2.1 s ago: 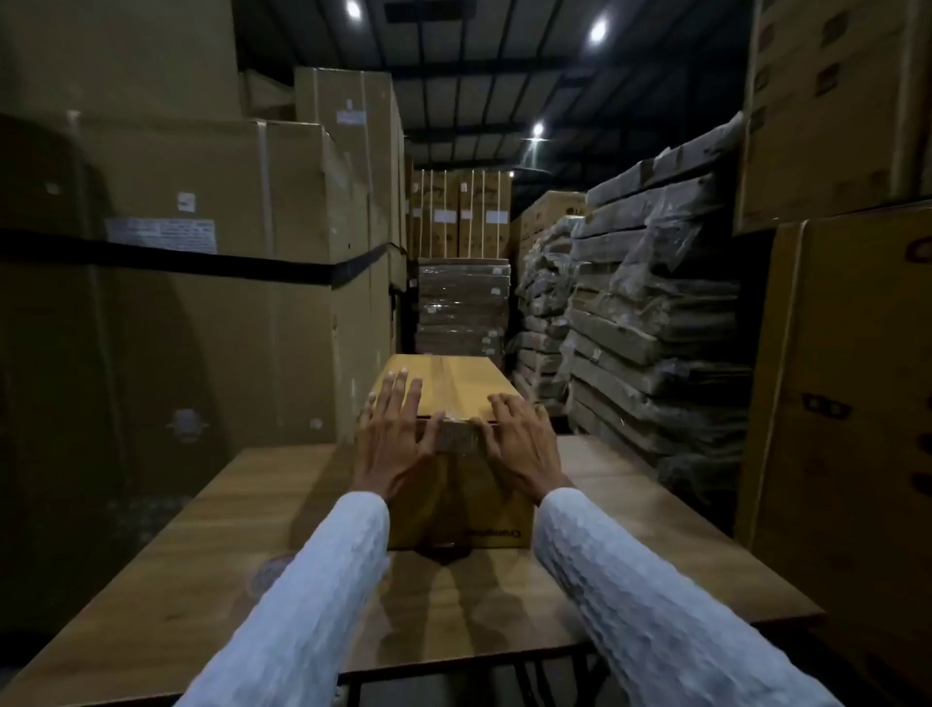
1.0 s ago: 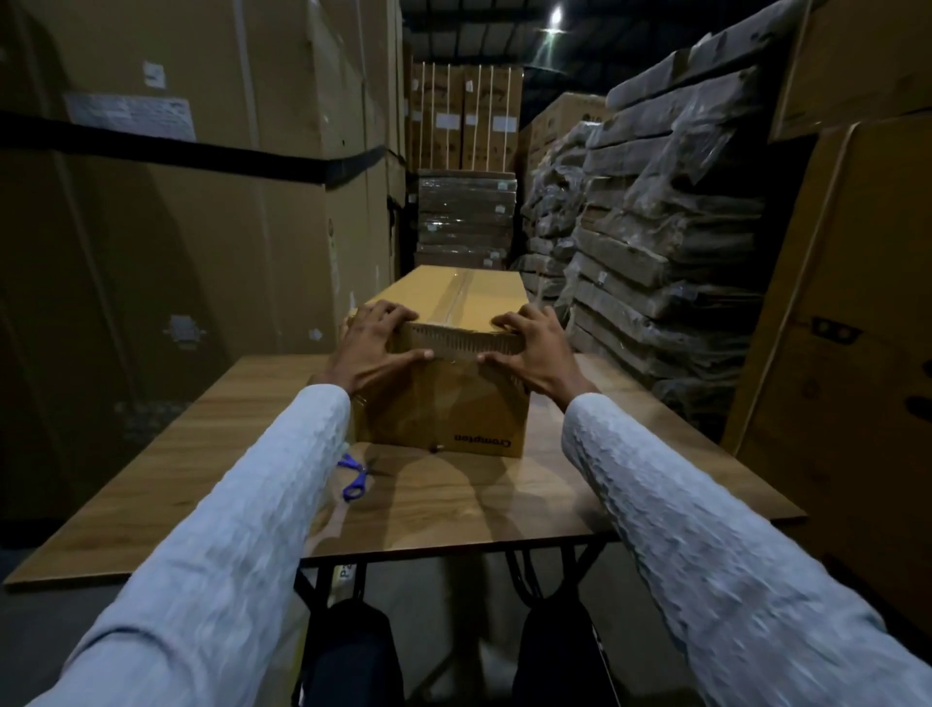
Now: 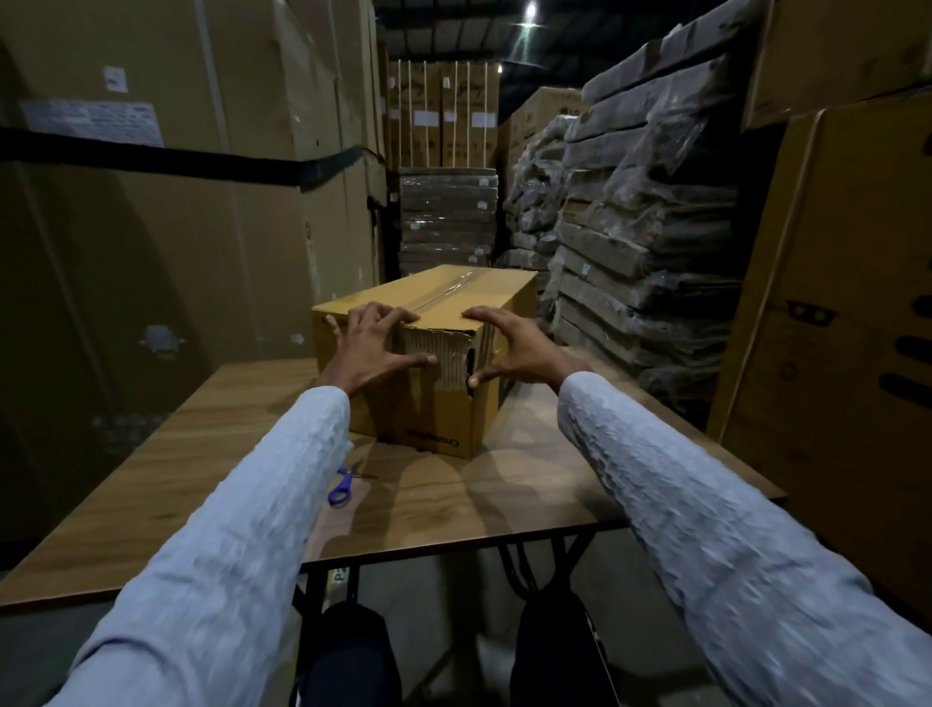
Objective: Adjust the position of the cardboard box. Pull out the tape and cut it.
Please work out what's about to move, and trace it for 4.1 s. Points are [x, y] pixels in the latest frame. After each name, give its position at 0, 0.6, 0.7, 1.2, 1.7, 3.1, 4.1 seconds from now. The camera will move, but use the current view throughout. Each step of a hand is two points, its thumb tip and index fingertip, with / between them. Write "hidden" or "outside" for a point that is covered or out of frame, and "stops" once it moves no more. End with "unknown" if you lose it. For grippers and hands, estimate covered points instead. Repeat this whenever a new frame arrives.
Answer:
roll of clear tape: hidden hidden hidden hidden hidden [297, 454] [389, 418]
left hand: [433, 359]/[414, 321] [432, 358]/[411, 322] [431, 357]/[411, 322] [443, 368]/[413, 318] [427, 365]/[400, 310] [318, 463]/[315, 441] [401, 420]/[399, 422]
right hand: [471, 383]/[465, 314] [462, 372]/[461, 314] [468, 374]/[462, 314] [469, 371]/[460, 314] [456, 373]/[473, 307] [322, 442]/[318, 428] [414, 380]/[399, 380]

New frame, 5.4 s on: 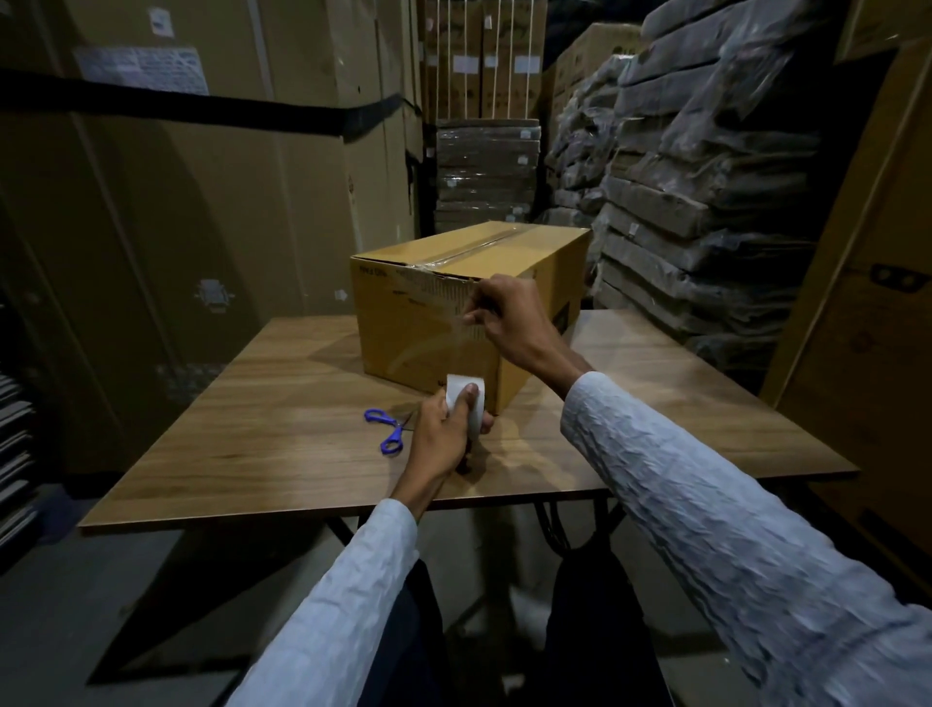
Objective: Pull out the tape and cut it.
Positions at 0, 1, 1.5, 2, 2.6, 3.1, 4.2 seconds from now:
left hand: [469, 381]/[476, 394] [470, 381]/[482, 392] [465, 379]/[474, 390] [465, 383]/[469, 384] [412, 374]/[412, 389] [385, 427]/[378, 418] [395, 417]/[390, 421]
right hand: [479, 313]/[472, 312] [480, 295]/[476, 292] [482, 294]/[479, 291] [476, 289]/[474, 285] [464, 294]/[463, 288] [465, 287]/[461, 283] [473, 288]/[467, 284]

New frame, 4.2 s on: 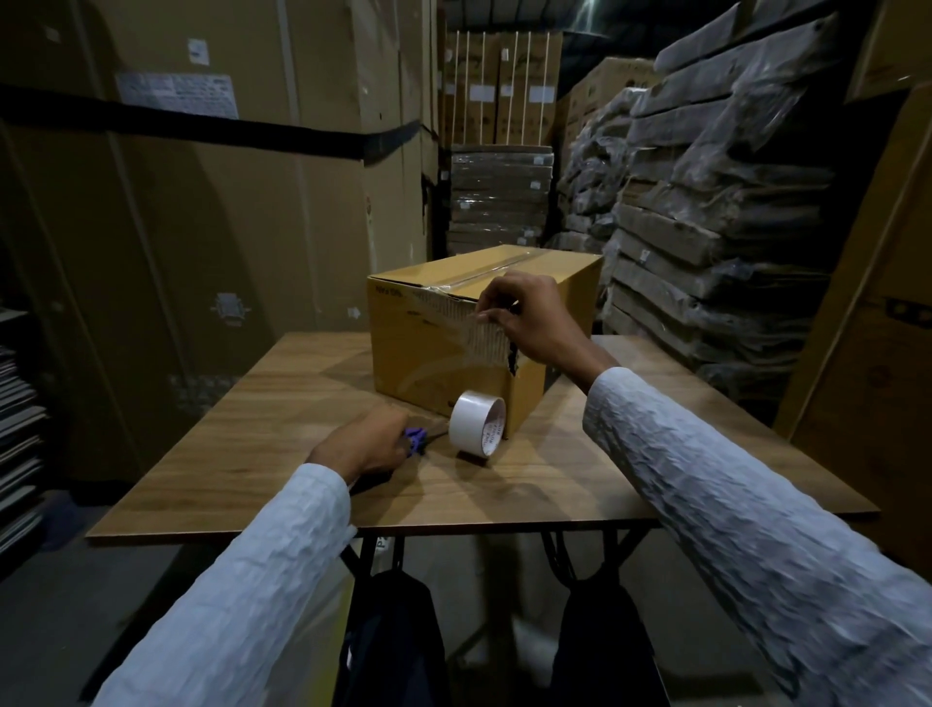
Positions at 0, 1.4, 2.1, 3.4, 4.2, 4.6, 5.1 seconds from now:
blue-handled scissors: [418, 440] [447, 387] [455, 403] [454, 402] [458, 397] [429, 395] [420, 448]
left hand: [405, 437]/[399, 441] [442, 409]/[433, 391] [456, 411]/[437, 415] [446, 397]/[431, 403] [458, 414]/[441, 407] [422, 420]/[422, 416] [409, 426]/[396, 427]
right hand: [488, 312]/[482, 307] [495, 311]/[491, 306] [497, 310]/[490, 304] [490, 315]/[485, 309] [502, 312]/[496, 307] [510, 297]/[510, 293] [508, 289]/[509, 285]

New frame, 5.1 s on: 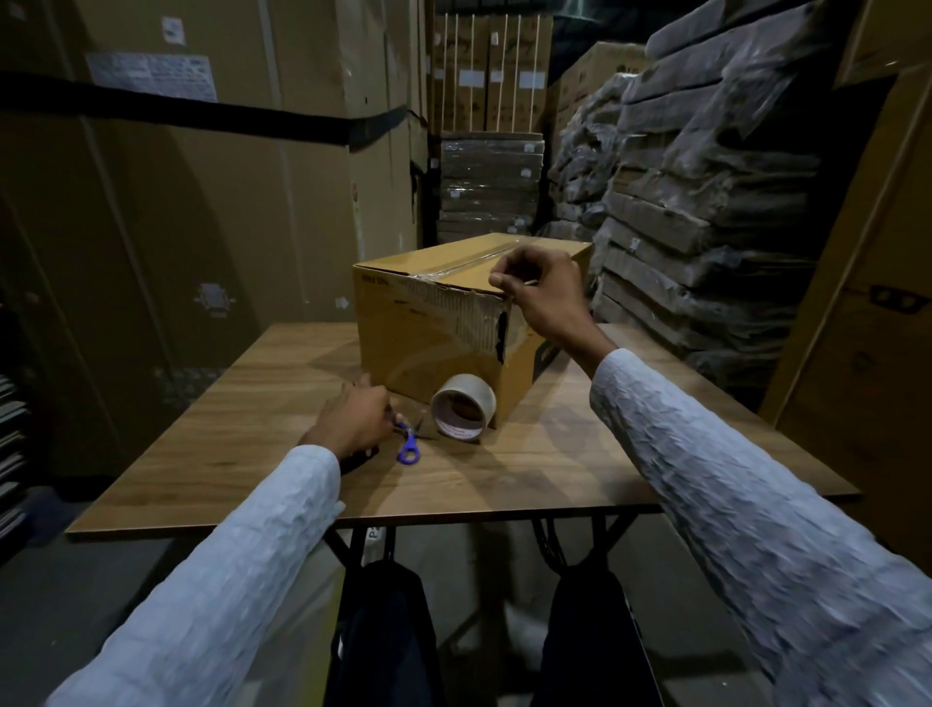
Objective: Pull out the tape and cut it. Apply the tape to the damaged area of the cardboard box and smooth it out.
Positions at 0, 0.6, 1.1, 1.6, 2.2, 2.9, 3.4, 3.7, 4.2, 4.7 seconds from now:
roll of clear tape: [463, 407] [455, 405] [391, 454] [421, 457] stops
left hand: [396, 416]/[384, 417] [442, 383]/[454, 369] [398, 426]/[404, 410] [470, 340]/[477, 304] [470, 309]/[469, 308] [476, 311]/[475, 306] [483, 308]/[475, 304] [481, 309]/[461, 309] [477, 314]/[478, 280] [476, 316]/[481, 292]
right hand: [495, 276]/[496, 272] [499, 273]/[500, 270] [499, 265]/[500, 263] [515, 266]/[514, 265] [535, 308]/[537, 305] [538, 319]/[543, 316] [535, 317]/[540, 314] [534, 318]/[539, 316] [535, 317]/[538, 316] [521, 313]/[524, 311]

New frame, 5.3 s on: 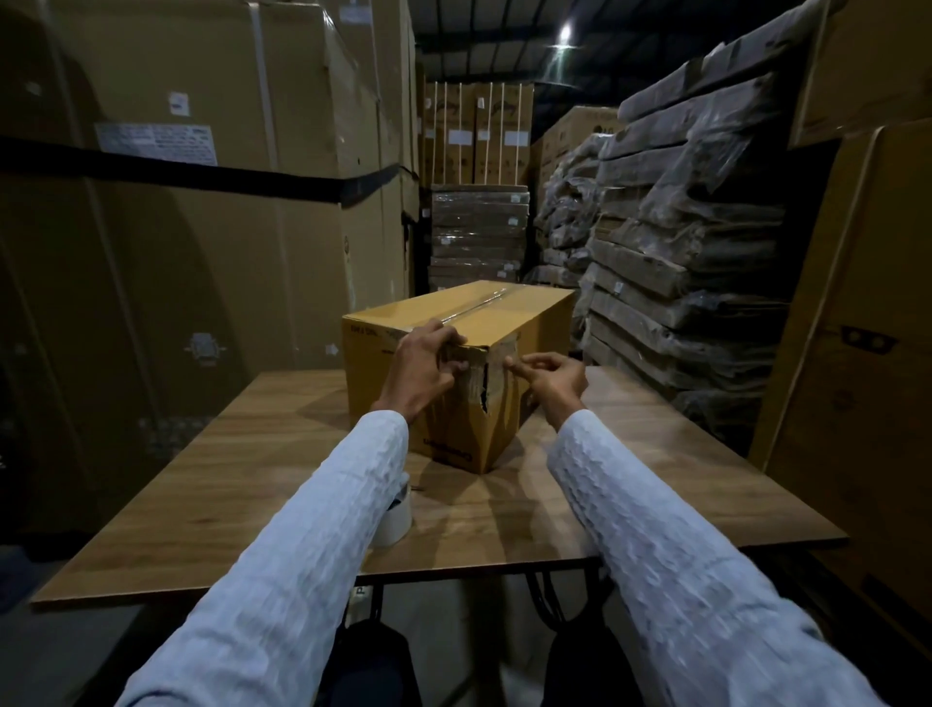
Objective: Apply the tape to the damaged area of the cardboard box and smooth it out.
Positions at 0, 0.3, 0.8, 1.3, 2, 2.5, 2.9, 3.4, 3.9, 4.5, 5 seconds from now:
left hand: [462, 368]/[463, 344] [479, 358]/[465, 347] [459, 354]/[464, 345] [488, 360]/[467, 345] [479, 371]/[466, 345] [482, 380]/[464, 346] [465, 374]/[462, 343] [468, 351]/[463, 343] [460, 354]/[463, 342] [458, 372]/[462, 345] [437, 369]/[462, 345]
right hand: [525, 370]/[528, 363] [484, 375]/[499, 348] [488, 355]/[512, 342] [493, 361]/[489, 338] [496, 369]/[493, 337] [495, 379]/[492, 336] [505, 369]/[493, 338] [509, 355]/[493, 338] [514, 357]/[494, 337] [505, 370]/[493, 333] [467, 368]/[505, 349]

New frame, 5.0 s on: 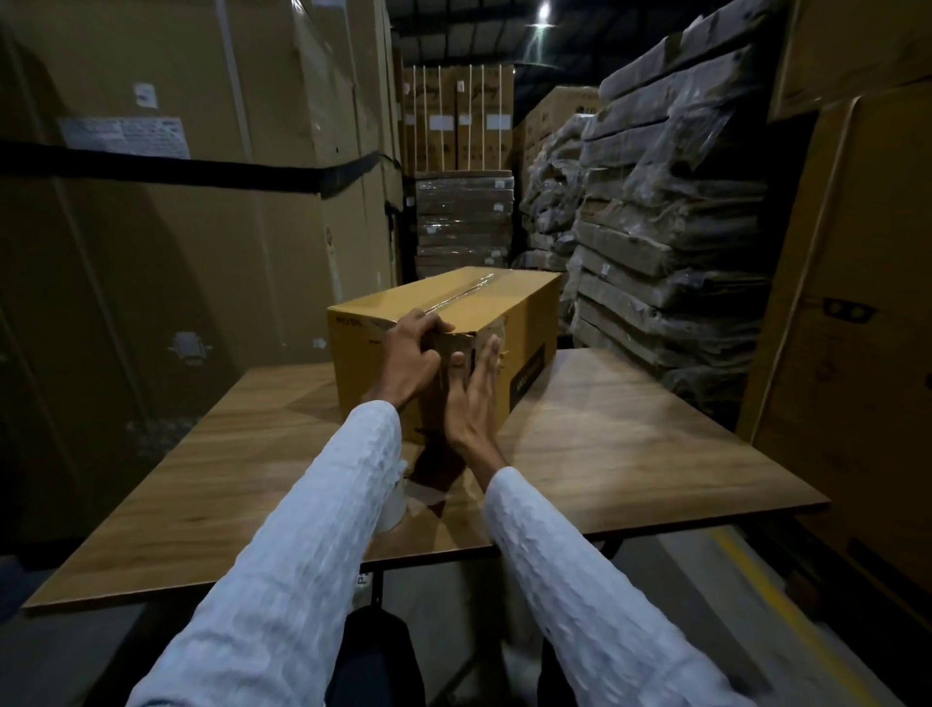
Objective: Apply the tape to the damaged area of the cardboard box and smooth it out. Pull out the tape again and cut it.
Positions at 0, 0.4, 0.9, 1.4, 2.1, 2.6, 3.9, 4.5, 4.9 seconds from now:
roll of clear tape: [392, 504] [392, 504] [392, 504] [392, 504] [392, 504] [392, 504] [427, 414] stops
left hand: [424, 356]/[449, 332] [419, 356]/[447, 333] [424, 355]/[447, 331] [423, 357]/[447, 333] [425, 356]/[448, 333] [424, 356]/[449, 329] [405, 397]/[413, 376] [413, 397]/[417, 381] [408, 403]/[417, 390]
right hand: [454, 353]/[492, 333] [454, 384]/[469, 338] [458, 408]/[461, 368] [468, 424]/[456, 394] [461, 411]/[448, 363] [463, 420]/[448, 378] [432, 395]/[425, 398] [438, 414]/[433, 401] [441, 415]/[436, 403]

